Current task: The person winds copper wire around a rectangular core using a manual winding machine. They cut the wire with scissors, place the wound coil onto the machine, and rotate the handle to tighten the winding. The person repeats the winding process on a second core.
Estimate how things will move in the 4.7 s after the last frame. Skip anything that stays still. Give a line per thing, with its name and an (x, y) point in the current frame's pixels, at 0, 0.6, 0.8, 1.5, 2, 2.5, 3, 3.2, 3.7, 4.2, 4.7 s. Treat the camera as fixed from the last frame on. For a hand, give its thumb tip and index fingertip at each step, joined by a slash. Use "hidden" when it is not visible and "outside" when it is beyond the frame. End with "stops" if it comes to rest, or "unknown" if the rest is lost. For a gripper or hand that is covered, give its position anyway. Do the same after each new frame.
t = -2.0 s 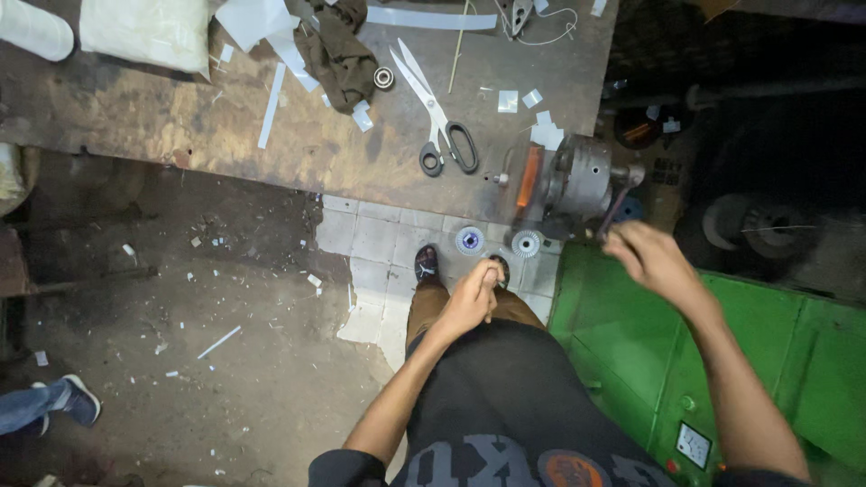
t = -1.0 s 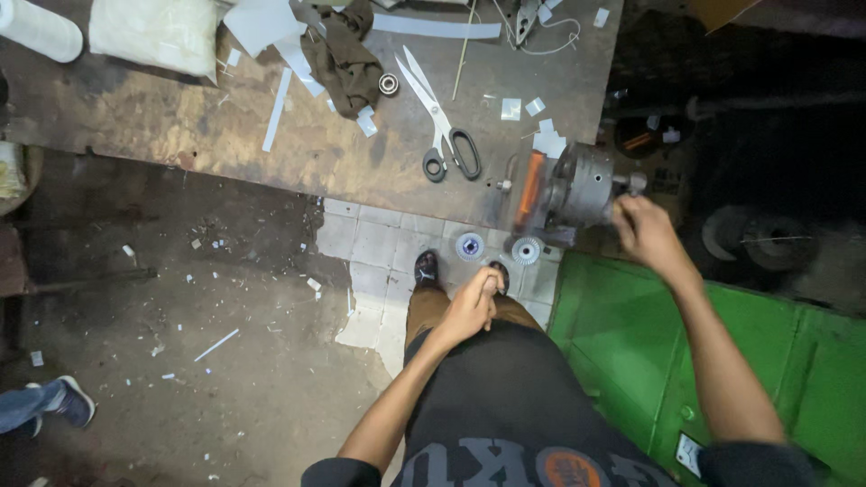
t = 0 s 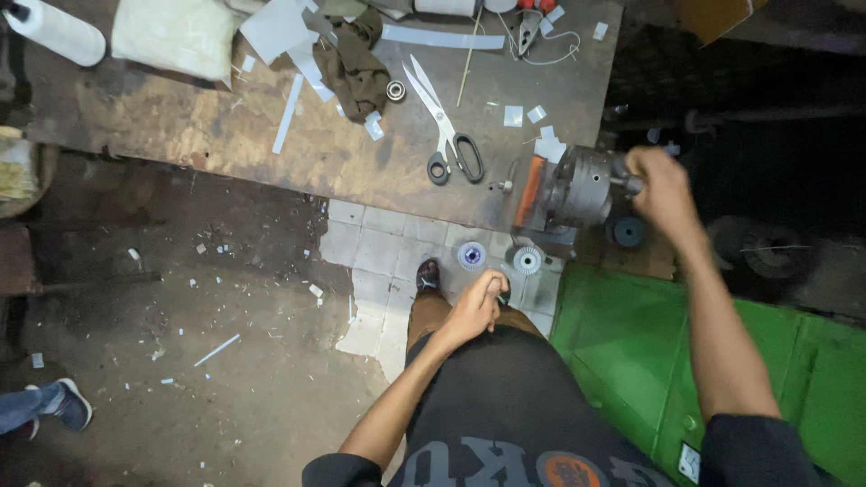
metal crank with wooden handle: (629, 173) (630, 239) (629, 194) (642, 233) (639, 128) (631, 227) (657, 128) (668, 187) (631, 162) (640, 228) (661, 128)
right hand: (633, 172)/(634, 162) (630, 282)/(631, 260) (613, 223)/(617, 210) (648, 275)/(652, 251) (656, 119)/(663, 110) (627, 273)/(629, 253) (681, 116)/(693, 106) (691, 210)/(699, 198) (648, 162)/(644, 143) (644, 275)/(640, 256) (687, 115)/(698, 109)

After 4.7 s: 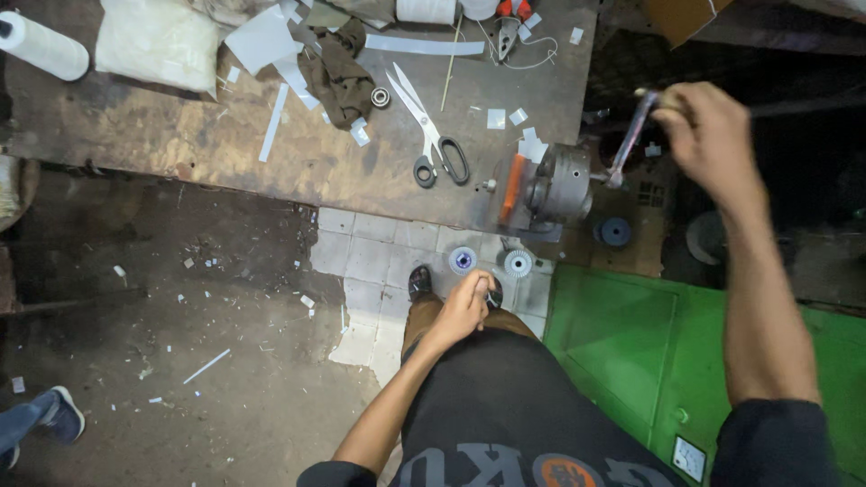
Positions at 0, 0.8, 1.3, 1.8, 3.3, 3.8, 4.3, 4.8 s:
metal crank with wooden handle: (635, 130) (627, 136) (604, 228) (642, 143) (608, 197) (643, 203) (609, 183) (633, 216)
right hand: (659, 118)/(670, 111) (645, 123)/(654, 116) (603, 270)/(605, 253) (670, 139)/(682, 129) (603, 218)/(603, 204) (667, 226)/(675, 209) (608, 183)/(610, 173) (648, 250)/(650, 238)

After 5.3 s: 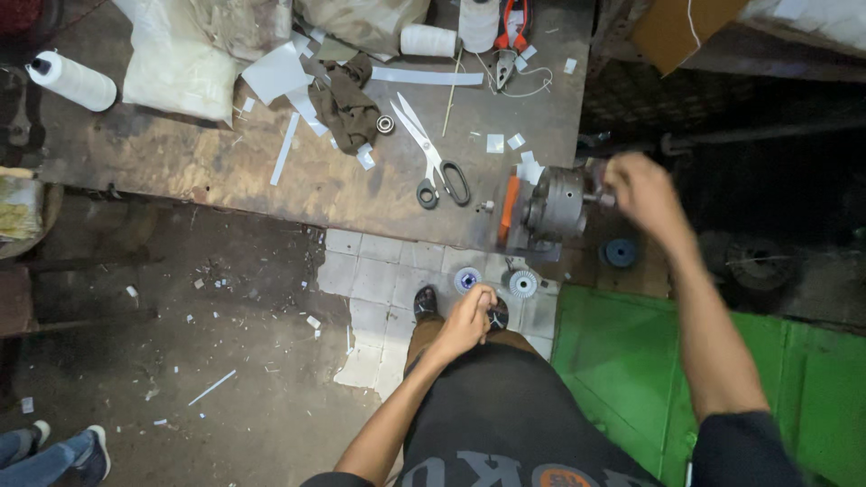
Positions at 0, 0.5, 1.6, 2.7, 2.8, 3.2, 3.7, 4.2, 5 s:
metal crank with wooden handle: (601, 181) (618, 238) (604, 250) (600, 238) (604, 219) (630, 156) (598, 224) (623, 152) (602, 173)
right hand: (615, 177)/(612, 165) (631, 283)/(634, 273) (606, 299)/(604, 282) (595, 275)/(604, 263) (596, 238)/(601, 224) (655, 150)/(668, 138) (591, 260)/(596, 246) (651, 143)/(663, 131) (612, 166)/(613, 155)

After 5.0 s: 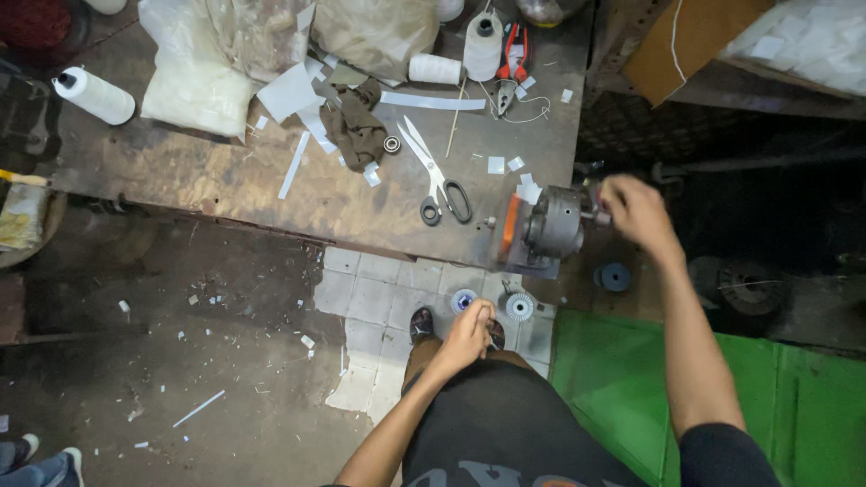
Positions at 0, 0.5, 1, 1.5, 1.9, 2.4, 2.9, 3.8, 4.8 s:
metal crank with wooden handle: (597, 200) (621, 233) (599, 231) (631, 201) (605, 264) (603, 249) (601, 213) (622, 200) (636, 194)
left hand: (487, 307)/(492, 315) (490, 309)/(494, 316) (489, 311)/(494, 318) (488, 312)/(493, 320) (489, 314)/(495, 323) (490, 319)/(495, 327) (489, 311)/(495, 320) (492, 305)/(498, 312) (508, 323)/(514, 322)
right hand: (605, 195)/(606, 184) (643, 265)/(646, 243) (598, 237)/(600, 227) (648, 208)/(659, 191) (610, 310)/(612, 283) (591, 280)/(598, 267) (606, 210)/(603, 191) (645, 187)/(652, 167) (516, 279)/(529, 261)

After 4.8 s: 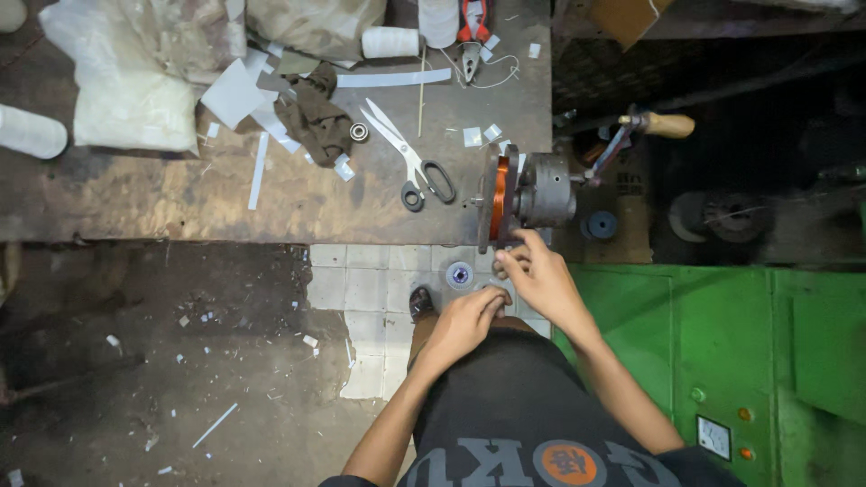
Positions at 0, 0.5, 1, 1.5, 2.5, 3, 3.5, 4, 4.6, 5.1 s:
rectangular core with copper coil: (499, 198) (515, 198) (521, 198) (520, 191) (513, 194) (507, 197) (509, 198) (509, 201) (472, 208) (483, 188)
left hand: (499, 300)/(505, 298) (499, 313)/(507, 307) (492, 189)/(493, 179) (498, 183)/(493, 176) (483, 189)/(485, 181) (459, 130)/(456, 110) (486, 200)/(484, 192) (476, 249)/(472, 235) (442, 248)/(441, 239) (459, 245)/(454, 227)
right hand: (501, 255)/(513, 233) (523, 213)/(519, 211) (524, 216)/(522, 218) (514, 212)/(518, 219) (506, 216)/(511, 220) (503, 221)/(509, 226) (501, 221)/(508, 226) (503, 225)/(509, 230) (473, 227)/(479, 227) (462, 229)/(468, 229)

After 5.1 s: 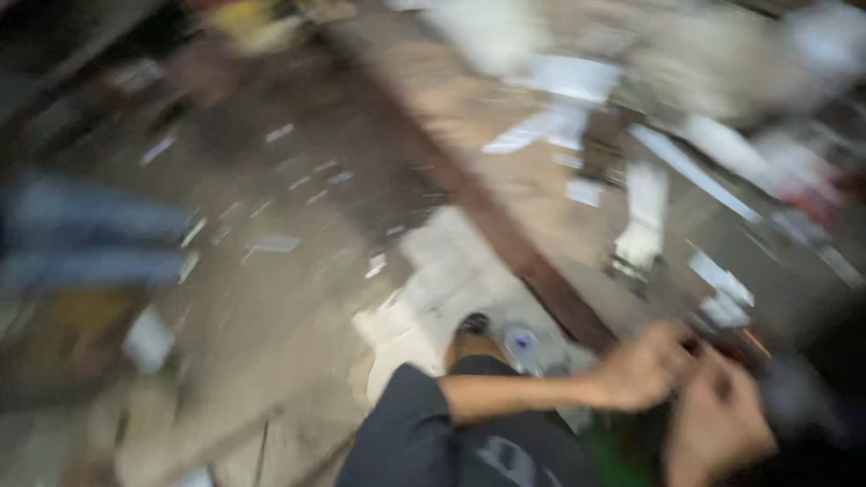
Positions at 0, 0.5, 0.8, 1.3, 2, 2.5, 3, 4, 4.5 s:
rectangular core with copper coil: (776, 344) (806, 337) (823, 332) (808, 352) (790, 386) (861, 401) (847, 406) (855, 406) (845, 402)
left hand: (685, 364)/(691, 339) (713, 386)/(736, 377) (781, 304)/(788, 308) (798, 326)/(816, 334) (772, 351)/(794, 361) (775, 376)/(800, 360) (748, 346)/(756, 359) (698, 362)/(734, 347) (740, 365)/(784, 349)

